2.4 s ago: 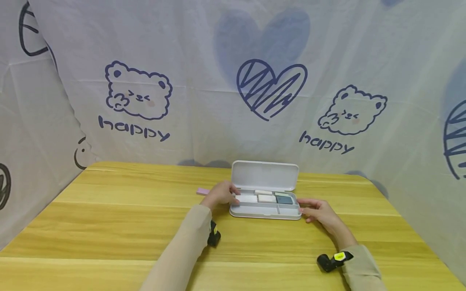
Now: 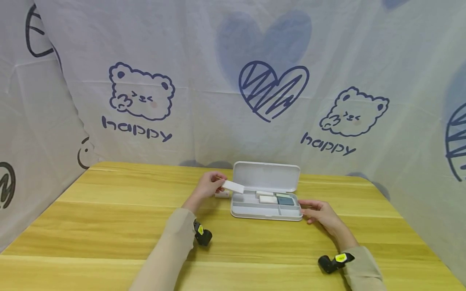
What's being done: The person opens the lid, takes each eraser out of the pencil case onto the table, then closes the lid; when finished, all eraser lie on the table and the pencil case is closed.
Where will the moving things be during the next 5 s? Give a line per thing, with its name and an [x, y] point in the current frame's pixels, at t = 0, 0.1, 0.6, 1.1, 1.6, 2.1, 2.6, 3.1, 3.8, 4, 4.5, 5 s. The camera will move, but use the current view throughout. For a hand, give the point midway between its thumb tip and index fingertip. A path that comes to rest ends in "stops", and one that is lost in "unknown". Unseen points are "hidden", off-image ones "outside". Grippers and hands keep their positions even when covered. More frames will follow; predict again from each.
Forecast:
long white eraser: [233, 187] [230, 185] [215, 183] [199, 182] [188, 185] [186, 188] stops
left hand: [225, 178] [221, 177] [206, 176] [191, 174] [181, 177] [181, 180] [179, 181] [180, 182] [180, 178] [184, 176] [200, 176] [219, 177]

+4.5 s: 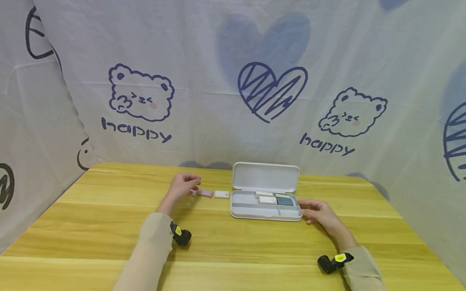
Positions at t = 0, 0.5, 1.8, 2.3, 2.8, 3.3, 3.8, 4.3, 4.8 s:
left hand: [199, 177] [218, 178] [252, 191] [256, 194] [259, 196] [260, 197] [260, 195] stops

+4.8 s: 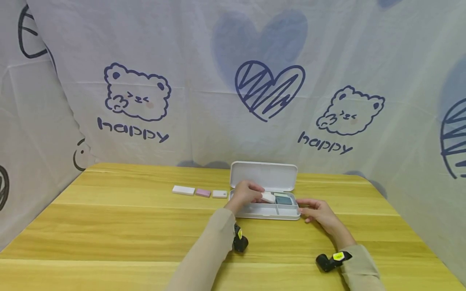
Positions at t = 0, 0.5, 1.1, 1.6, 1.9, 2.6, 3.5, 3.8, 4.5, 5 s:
white eraser: [267, 197] [264, 195] [249, 191] [238, 189] [231, 186] [222, 191] [218, 199] stops
left hand: [260, 192] [255, 189] [242, 185] [231, 184] [224, 182] [215, 186] [213, 193] [211, 196] [209, 193] [215, 185]

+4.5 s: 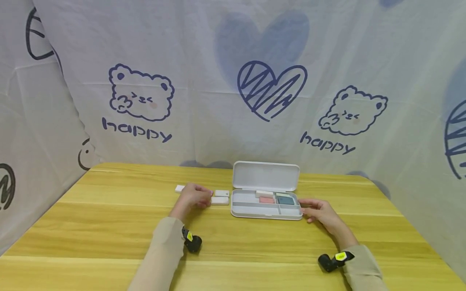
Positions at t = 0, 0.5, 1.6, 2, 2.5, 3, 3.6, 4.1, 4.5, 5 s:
left hand: [211, 192] [217, 184] [242, 185] [249, 185] [255, 189] [256, 191] [256, 192] [256, 192] [255, 190] [253, 187]

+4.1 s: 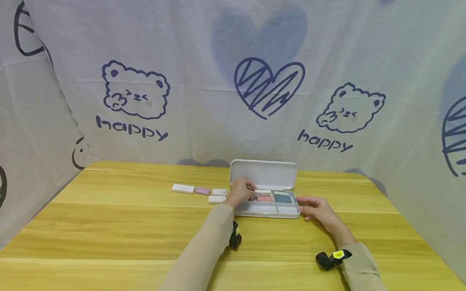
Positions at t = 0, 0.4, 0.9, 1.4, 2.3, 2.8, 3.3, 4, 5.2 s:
off-white eraser: [262, 192] [262, 191] [258, 192] [255, 189] [242, 186] [228, 182] [213, 180] [202, 186] [198, 197]
left hand: [254, 190] [253, 189] [251, 185] [247, 183] [235, 181] [220, 177] [207, 176] [195, 180] [191, 190]

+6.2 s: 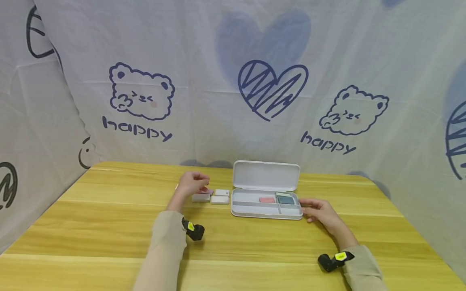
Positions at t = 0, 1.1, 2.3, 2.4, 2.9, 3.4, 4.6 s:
left hand: [208, 178] [244, 182] [260, 195] stops

